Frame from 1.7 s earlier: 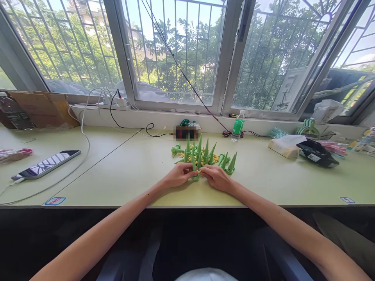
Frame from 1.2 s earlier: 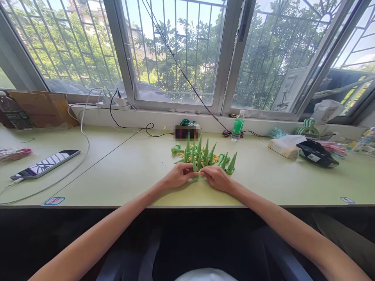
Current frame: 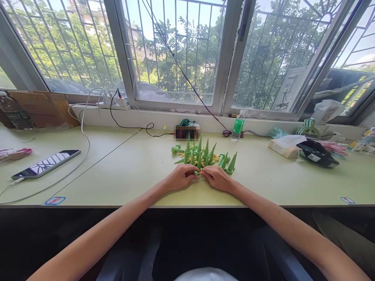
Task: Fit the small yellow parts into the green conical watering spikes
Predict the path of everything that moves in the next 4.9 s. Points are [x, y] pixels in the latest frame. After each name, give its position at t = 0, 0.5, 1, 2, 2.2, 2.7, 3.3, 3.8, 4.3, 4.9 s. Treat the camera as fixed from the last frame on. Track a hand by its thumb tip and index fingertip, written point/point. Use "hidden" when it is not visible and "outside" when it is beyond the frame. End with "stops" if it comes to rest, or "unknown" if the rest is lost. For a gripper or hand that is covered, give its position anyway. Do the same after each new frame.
left hand: [198, 176]/[200, 175] [199, 174]/[195, 178] [199, 175]/[197, 177] [200, 172]/[193, 176] [199, 173]/[194, 177] [199, 173]/[192, 178] [199, 175]/[191, 179] [199, 175]/[196, 178] stops

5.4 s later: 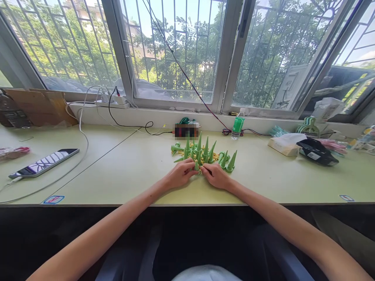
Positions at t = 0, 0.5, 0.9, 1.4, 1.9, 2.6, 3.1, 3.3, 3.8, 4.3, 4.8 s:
right hand: [201, 168]/[208, 175] [199, 171]/[207, 177] [199, 172]/[206, 178] [199, 175]/[206, 181] [199, 175]/[204, 180] [198, 176]/[203, 180] [199, 174]/[203, 179] [200, 171]/[204, 177] [201, 170]/[206, 176] [200, 173]/[206, 179] [201, 170]/[208, 180]

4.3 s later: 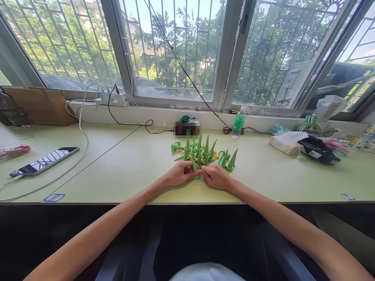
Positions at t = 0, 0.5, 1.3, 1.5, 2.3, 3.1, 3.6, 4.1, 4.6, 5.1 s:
left hand: [199, 174]/[198, 174] [198, 175]/[198, 177] [197, 170]/[201, 169] [198, 171]/[201, 170] [200, 175]/[192, 178] [200, 172]/[191, 176] [200, 174]/[189, 176] [198, 175]/[199, 172] [200, 176]/[198, 175] [201, 174]/[196, 176]

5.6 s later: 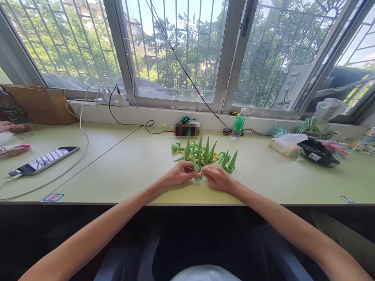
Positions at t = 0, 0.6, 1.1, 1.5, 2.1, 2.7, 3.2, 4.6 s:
left hand: [202, 175]/[199, 176] [202, 175]/[198, 176] [201, 174]/[200, 174] [200, 167]/[194, 174] [200, 169]/[192, 177] [200, 171]/[191, 177] [201, 170]/[192, 177] [201, 170]/[193, 180]
right hand: [203, 173]/[203, 178] [202, 171]/[207, 178] [202, 172]/[206, 178] [201, 171]/[207, 177] [199, 178]/[206, 181] stops

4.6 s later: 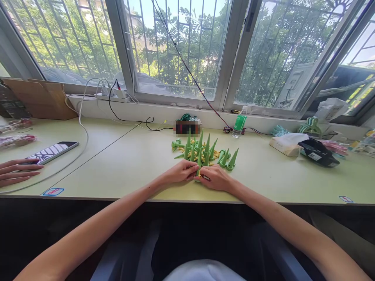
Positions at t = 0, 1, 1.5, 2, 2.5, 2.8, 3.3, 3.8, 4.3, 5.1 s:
left hand: [201, 167]/[192, 177] [199, 163]/[193, 171] [198, 163]/[192, 170] [201, 168]/[193, 170] [200, 171]/[192, 174] [200, 172]/[194, 175] [201, 171]/[199, 172] [200, 164]/[193, 174] stops
right hand: [197, 178]/[204, 180] [199, 173]/[205, 175] [200, 171]/[206, 175] [203, 165]/[208, 171] [202, 165]/[208, 173] [202, 165]/[209, 172] [202, 168]/[207, 175] [197, 173]/[205, 177] [196, 176]/[203, 179] [196, 176]/[203, 179]

